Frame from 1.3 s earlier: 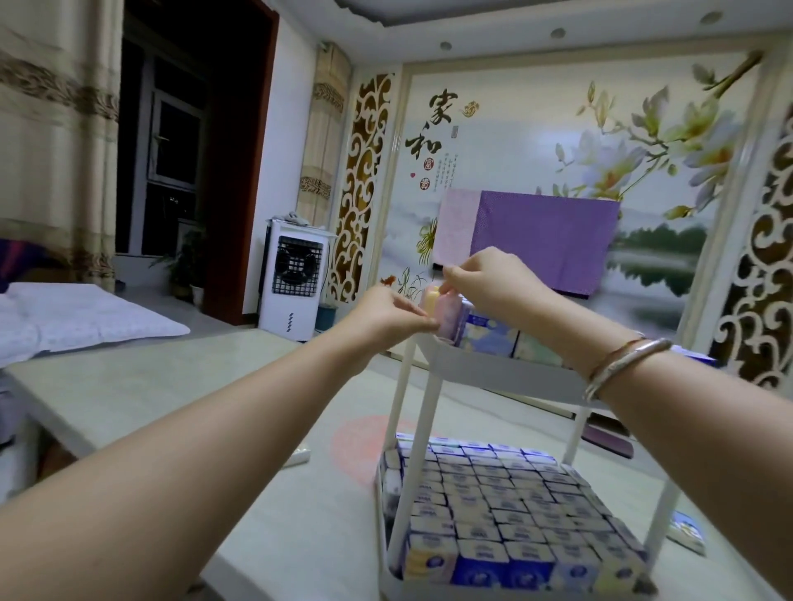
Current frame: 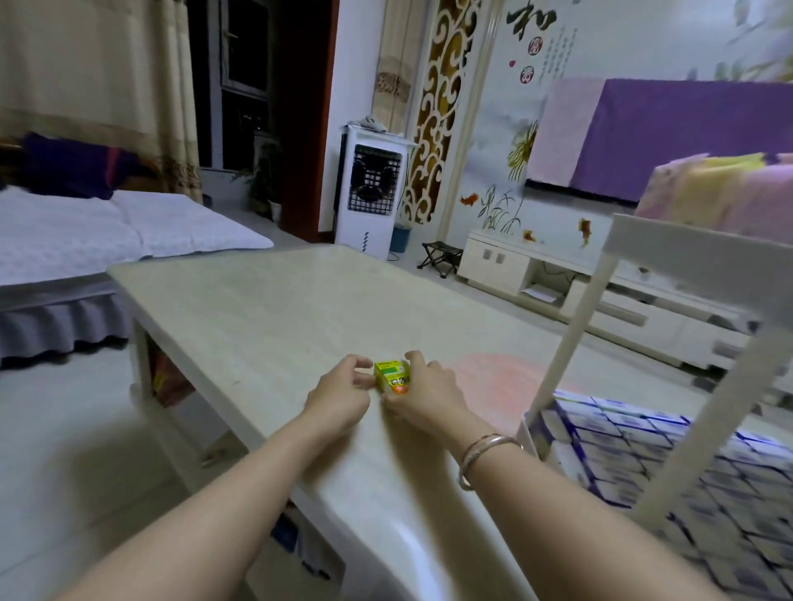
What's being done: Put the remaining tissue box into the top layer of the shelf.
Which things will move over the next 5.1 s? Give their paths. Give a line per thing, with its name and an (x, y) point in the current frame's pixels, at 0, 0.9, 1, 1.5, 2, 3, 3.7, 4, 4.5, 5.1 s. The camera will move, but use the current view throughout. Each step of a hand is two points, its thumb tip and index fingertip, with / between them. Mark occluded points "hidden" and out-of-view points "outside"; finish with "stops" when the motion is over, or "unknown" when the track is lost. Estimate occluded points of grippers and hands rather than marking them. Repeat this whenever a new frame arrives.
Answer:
yellow-green tissue pack: (393, 375) hidden hidden outside outside outside hidden hidden hidden hidden
light blue cartoon tissue pack: outside outside outside outside outside outside outside outside (559, 459) (583, 493)
left hand: (356, 399)/(373, 368) outside unknown

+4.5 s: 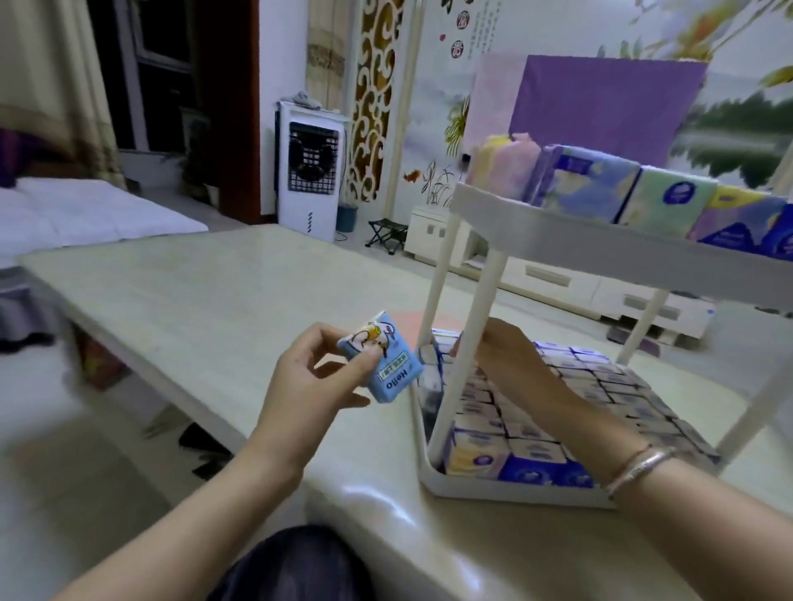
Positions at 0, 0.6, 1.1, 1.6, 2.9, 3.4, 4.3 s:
light blue cartoon tissue pack: (382, 357) (424, 390) (433, 385) hidden hidden hidden hidden
white two-tier shelf with tissue packs: (595, 328) (595, 328) (595, 328) (595, 328) (668, 335) (717, 326) (732, 320)
left hand: (377, 355)/(363, 358) (442, 393)/(420, 349) (445, 398)/(454, 352) (458, 410)/(465, 365) (547, 372)/(520, 359) (602, 349)/(580, 341) (620, 344)/(592, 334)
right hand: (462, 338)/(459, 353) (470, 335)/(475, 336) (462, 328)/(476, 343) (492, 352)/(491, 341) (694, 469)/(763, 427) (742, 447)/outside (756, 449)/outside

